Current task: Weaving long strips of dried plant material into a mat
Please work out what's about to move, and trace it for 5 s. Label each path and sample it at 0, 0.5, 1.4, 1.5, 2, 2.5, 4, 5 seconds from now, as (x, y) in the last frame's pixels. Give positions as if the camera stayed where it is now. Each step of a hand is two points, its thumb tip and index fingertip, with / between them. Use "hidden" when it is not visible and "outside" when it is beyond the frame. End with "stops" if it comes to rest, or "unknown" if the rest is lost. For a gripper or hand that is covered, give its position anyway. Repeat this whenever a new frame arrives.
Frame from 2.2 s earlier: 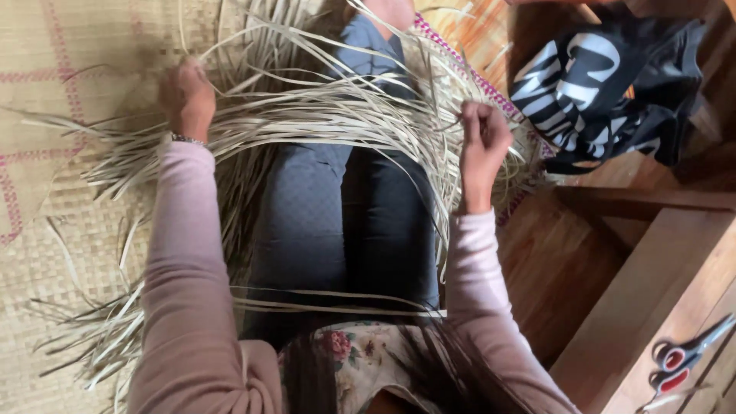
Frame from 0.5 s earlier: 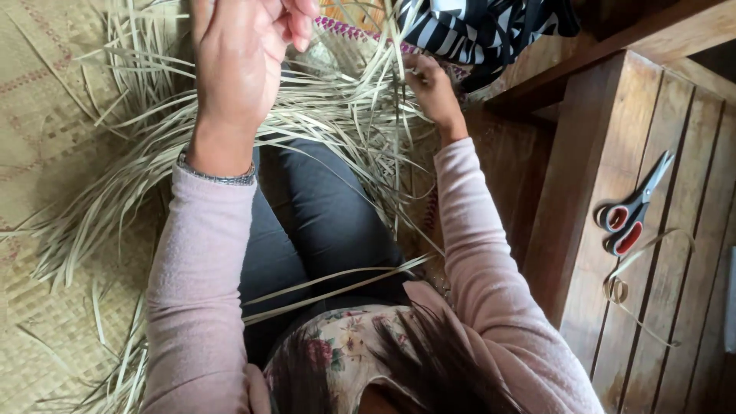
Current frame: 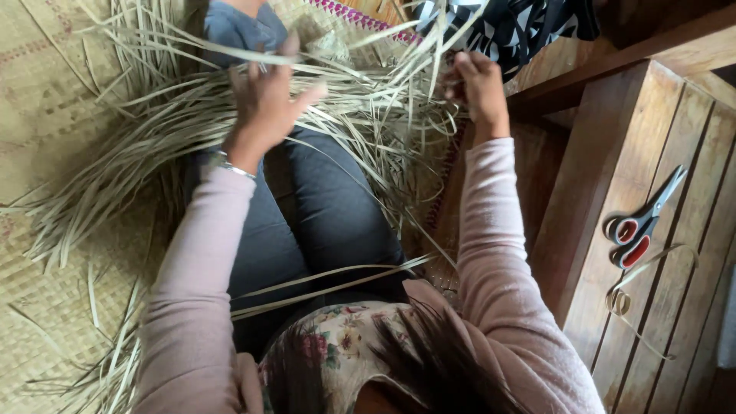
long dried leaf strip: (333, 54) (503, 50) (380, 153) (362, 161) (311, 230) (249, 281) (253, 221) (256, 235)
left hand: (327, 81)/(296, 26) (312, 115)/(293, 82) (269, 194)/(288, 228) (214, 203)/(240, 228) (248, 199)/(227, 188) (148, 178)/(180, 154) (81, 164)/(90, 164) (224, 246)/(235, 262)
right hand: (461, 57)/(453, 67) (672, 24)/outside (533, 51)/(528, 53) (552, 58)/(547, 59) (372, 117)/(362, 113) (228, 208)/(227, 218) (366, 260)/(362, 255) (249, 186)/(206, 157)

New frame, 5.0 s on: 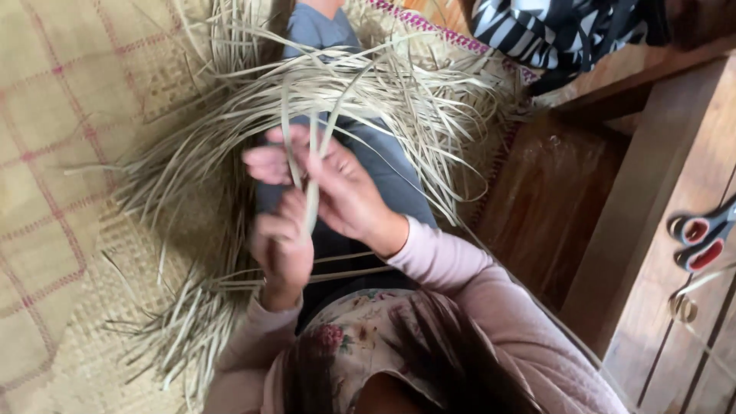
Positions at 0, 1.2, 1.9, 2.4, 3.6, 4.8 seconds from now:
long dried leaf strip: (311, 201) (361, 173) (357, 179) (356, 171) (357, 171) (354, 247)
left hand: (282, 210)/(290, 226) (216, 243)/(220, 249) (212, 252)/(215, 250) (143, 266)/(149, 269) (244, 211)/(243, 206) (271, 205)/(270, 204)
right hand: (308, 152)/(272, 126) (516, 81)/(501, 69) (528, 87)/(516, 76) (534, 90)/(520, 79) (569, 91)/(553, 70) (447, 96)/(456, 102)

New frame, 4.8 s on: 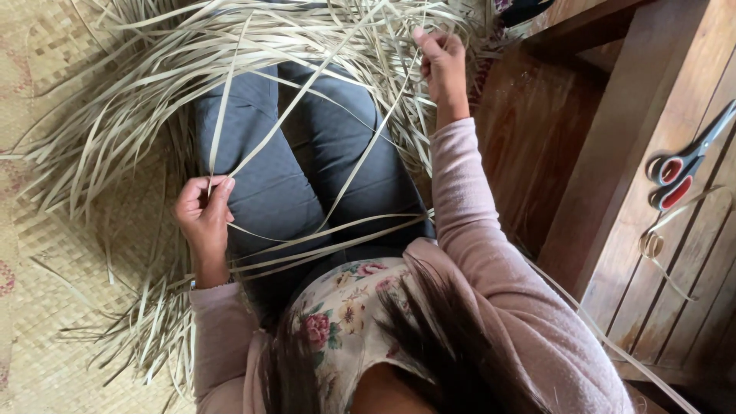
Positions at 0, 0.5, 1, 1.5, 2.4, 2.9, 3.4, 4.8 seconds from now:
long dried leaf strip: (328, 219) (306, 135) (307, 130) (263, 157) (317, 155) (312, 165) (331, 220) (309, 251)
left hand: (227, 183)/(225, 182) (148, 208)/(140, 212) (136, 219)/(128, 218) (138, 202)/(135, 200) (225, 256)/(224, 261) (159, 279)/(160, 275) (152, 274)/(143, 284) (286, 92)/(279, 72)
right hand: (418, 36)/(429, 42) (503, 3)/(496, 16) (511, 2)/outside (385, 96)/(390, 103) outside (522, 21)/(492, 36) (525, 133)/(502, 146) (334, 84)/(341, 77)

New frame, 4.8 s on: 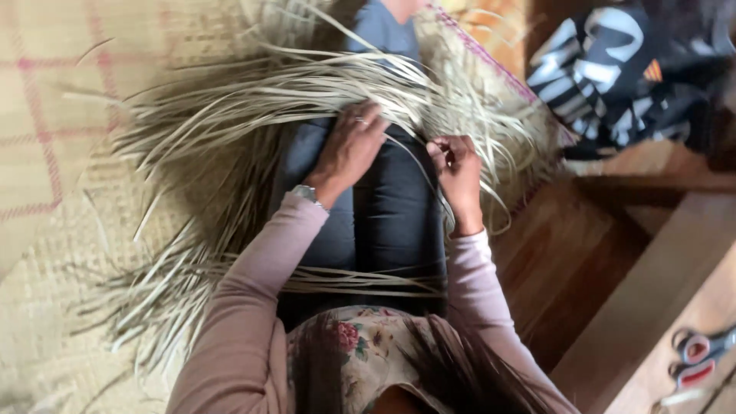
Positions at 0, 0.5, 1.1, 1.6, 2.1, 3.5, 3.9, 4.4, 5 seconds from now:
long dried leaf strip: hidden hidden (253, 112) (373, 114) (308, 136) (327, 234) (318, 256) (340, 252) (388, 223)
left hand: (383, 138)/(387, 122) (363, 125)/(367, 112) (356, 90)/(353, 52) (227, 127)/(250, 124) (11, 234)/(9, 225) (18, 241)/(30, 236) (359, 153)/(370, 166) (346, 134)/(349, 110) (274, 113)/(312, 77)
right hand: (429, 146)/(435, 143) (347, 41)/(346, 24) (363, 95)/(347, 81) (502, 86)/(490, 67) (502, 81)/(500, 75) (428, 111)/(422, 95) (383, 125)/(370, 131) (368, 130)/(357, 133) (383, 158)/(370, 160)

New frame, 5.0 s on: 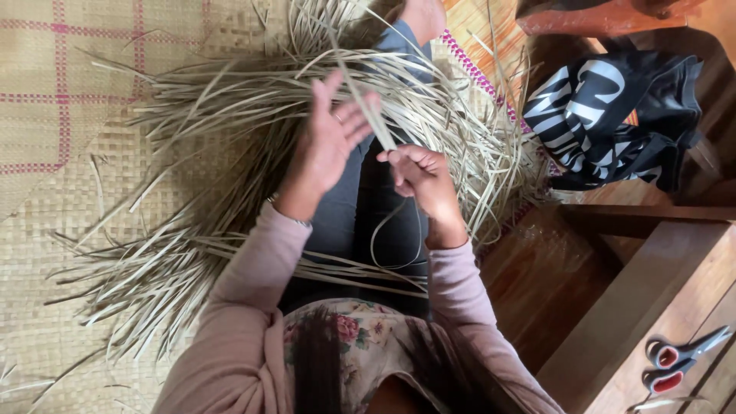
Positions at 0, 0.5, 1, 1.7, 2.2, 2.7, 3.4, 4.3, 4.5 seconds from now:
long dried leaf strip: (391, 219) (345, 123) (342, 124) (403, 178) (368, 154) (408, 205) (395, 191) (414, 201) (405, 207)
left hand: (306, 93)/(342, 70) (171, 62)/(180, 35) (262, 98)/(271, 86) (310, 151)/(311, 169) (279, 134)/(302, 143) (377, 243)/(381, 239) (281, 212)/(284, 208) (309, 218)/(308, 221) (300, 216)/(301, 231)
right hand: (396, 156)/(383, 156) (457, 166)/(451, 162) (396, 133)/(373, 124) (563, 171)/(558, 151) (387, 222)/(355, 201) (476, 136)/(459, 120) (540, 157)/(531, 142) (545, 158)/(534, 145) (546, 162)/(535, 146)

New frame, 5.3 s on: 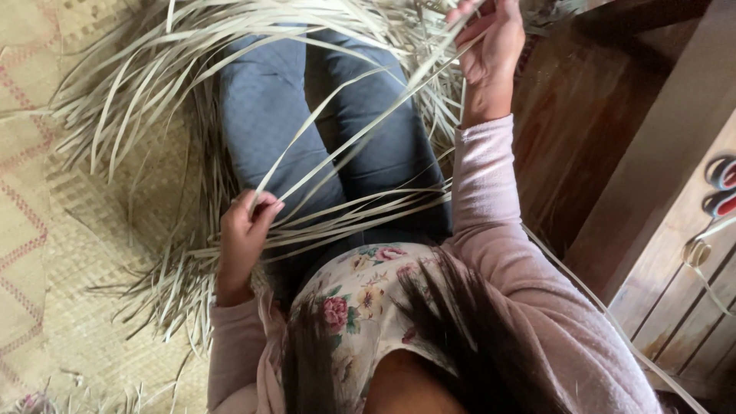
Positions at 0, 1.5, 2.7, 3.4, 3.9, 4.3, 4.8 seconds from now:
long dried leaf strip: (351, 143) (350, 133) (336, 127) (324, 180) (326, 172) (325, 166) (339, 190)
left hand: (280, 205)/(279, 203) (246, 226)/(258, 238) (195, 233)/(204, 234) (150, 235)/(165, 232) (171, 218)/(175, 227) (167, 227)/(176, 222) (189, 236)/(192, 236)
right hand: outside outside outside (476, 119)/(469, 111) (486, 113)/(471, 105) (497, 75)/(483, 107) (482, 113)/(486, 127)

